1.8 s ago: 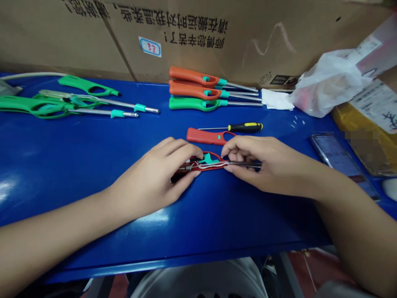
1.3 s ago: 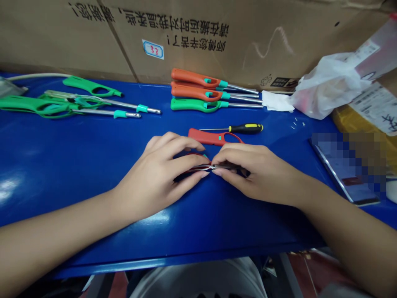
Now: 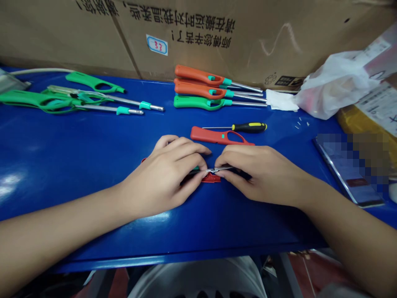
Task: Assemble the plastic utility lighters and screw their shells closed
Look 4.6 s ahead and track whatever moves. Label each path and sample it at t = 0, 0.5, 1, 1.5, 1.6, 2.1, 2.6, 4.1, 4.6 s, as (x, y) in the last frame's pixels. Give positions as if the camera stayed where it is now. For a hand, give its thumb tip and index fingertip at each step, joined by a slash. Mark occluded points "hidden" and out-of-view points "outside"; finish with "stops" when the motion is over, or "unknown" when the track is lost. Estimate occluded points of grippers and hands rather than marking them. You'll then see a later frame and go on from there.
open red lighter body with wires and metal nozzle: (208, 177) (208, 178) (208, 171) (202, 159) (203, 157) (203, 158) (204, 158) (210, 165) (211, 165)
teal plastic trigger: hidden hidden hidden (204, 152) (205, 151) (213, 153) (213, 153) (216, 158) (223, 149)
clear gas tank: (194, 172) (194, 171) (190, 166) (187, 162) (187, 160) (184, 162) (183, 164) hidden hidden
left hand: (204, 170)/(205, 173) (207, 170)/(208, 169) (202, 172)/(205, 175) (203, 174)/(206, 149) (199, 169)/(203, 150) (199, 163)/(201, 154) (200, 163)/(205, 154) (203, 167)/(213, 162) (202, 165)/(217, 160)
right hand: (222, 172)/(218, 172) (220, 172)/(216, 173) (216, 172)/(213, 175) (224, 161)/(222, 159) (226, 160)/(223, 159) (227, 157)/(226, 159) (229, 158)/(227, 158) (219, 158)/(215, 156) (226, 151)/(225, 152)

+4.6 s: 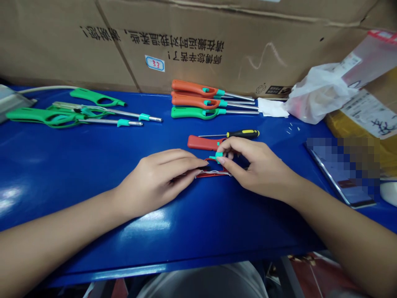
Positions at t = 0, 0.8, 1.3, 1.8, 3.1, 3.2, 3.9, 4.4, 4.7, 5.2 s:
teal plastic trigger: (218, 156) hidden hidden hidden (229, 157) (229, 157) (229, 157) (229, 157) hidden hidden
clear gas tank: hidden (179, 170) (183, 169) (199, 176) (188, 151) stops
left hand: (198, 173)/(211, 168) (199, 166)/(204, 162) (200, 176)/(196, 163) (197, 178)/(202, 172) (197, 180)/(200, 164) (197, 179)/(200, 168) (199, 174)/(207, 160) (201, 170)/(210, 165) (201, 177)/(213, 173) (195, 179)/(198, 164)
right hand: (221, 159)/(220, 160) (220, 173)/(218, 174) (224, 165)/(226, 167) (211, 179)/(215, 183) (238, 178)/(238, 177) (238, 178)/(237, 178) (236, 172)/(233, 175) (228, 179)/(227, 180) (214, 175)/(208, 175) (215, 166)/(212, 169)

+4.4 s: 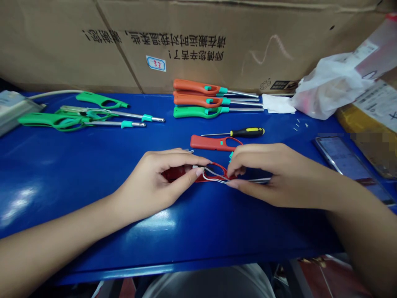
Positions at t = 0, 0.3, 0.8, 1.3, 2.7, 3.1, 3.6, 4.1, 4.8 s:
open red lighter body with wires and metal nozzle: (203, 175) (206, 173) (202, 173) (202, 178) (208, 179) (206, 179) (207, 180) (212, 179) (214, 178)
teal plastic trigger: (232, 156) hidden hidden hidden (228, 171) (218, 175) stops
left hand: (204, 171)/(213, 165) (204, 178)/(217, 173) (199, 179)/(201, 164) (207, 186)/(211, 169) (204, 184)/(213, 176) (205, 184)/(210, 176) (205, 186)/(211, 183) (207, 187)/(218, 182) (205, 189)/(213, 182)
right hand: (232, 180)/(231, 181) (218, 175)/(212, 175) (219, 165)/(216, 169) (219, 170)/(220, 176) (233, 172)/(232, 171) (226, 177)/(225, 181) (232, 177)/(233, 185) (233, 175)/(234, 184) (231, 170)/(231, 178)

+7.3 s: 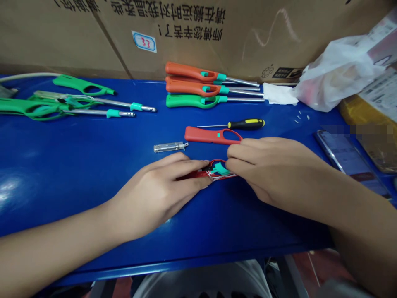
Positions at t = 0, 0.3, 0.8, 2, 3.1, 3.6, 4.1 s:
teal plastic trigger: (220, 169) (217, 170) (214, 170) (214, 177) (214, 176) (212, 169) (209, 171)
left hand: (202, 187)/(215, 182) (202, 187)/(214, 183) (203, 186)/(214, 184) (199, 190)/(214, 186) (203, 179)/(210, 167) (201, 175)/(207, 164) (204, 178)/(208, 167)
right hand: (247, 169)/(234, 178) (243, 168)/(236, 180) (240, 168)/(235, 181) (229, 179)/(230, 184) (223, 180)/(217, 177) (219, 174)/(216, 169) (213, 175)/(212, 177)

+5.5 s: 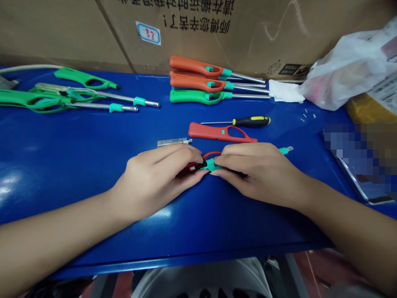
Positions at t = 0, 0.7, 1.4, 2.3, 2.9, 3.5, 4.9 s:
open red lighter body with wires and metal nozzle: (202, 163) (200, 167) (203, 162) (205, 163) (210, 161) stops
teal plastic trigger: (210, 165) (210, 164) (211, 166) (202, 161) (208, 163) (208, 163) (213, 165)
left hand: (203, 171)/(200, 166) (209, 175)/(204, 166) (206, 165)/(205, 155) (206, 169)/(213, 152) (205, 170)/(218, 159) (205, 169)/(217, 160) (208, 173)/(218, 162)
right hand: (216, 172)/(216, 171) (220, 168)/(216, 167) (221, 170)/(223, 155) (238, 160)/(235, 162) (239, 159)/(234, 164) (242, 163)/(238, 172) (231, 161)/(237, 169)

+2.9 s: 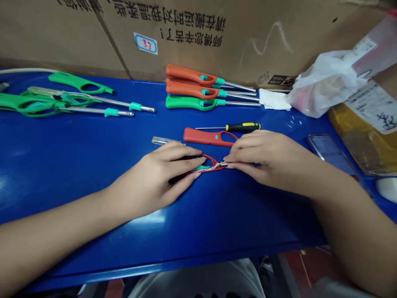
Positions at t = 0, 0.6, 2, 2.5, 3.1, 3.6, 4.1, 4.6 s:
left hand: (199, 174)/(211, 163) (199, 173)/(211, 164) (201, 177)/(212, 166) (200, 171)/(198, 172) (199, 174)/(202, 173) stops

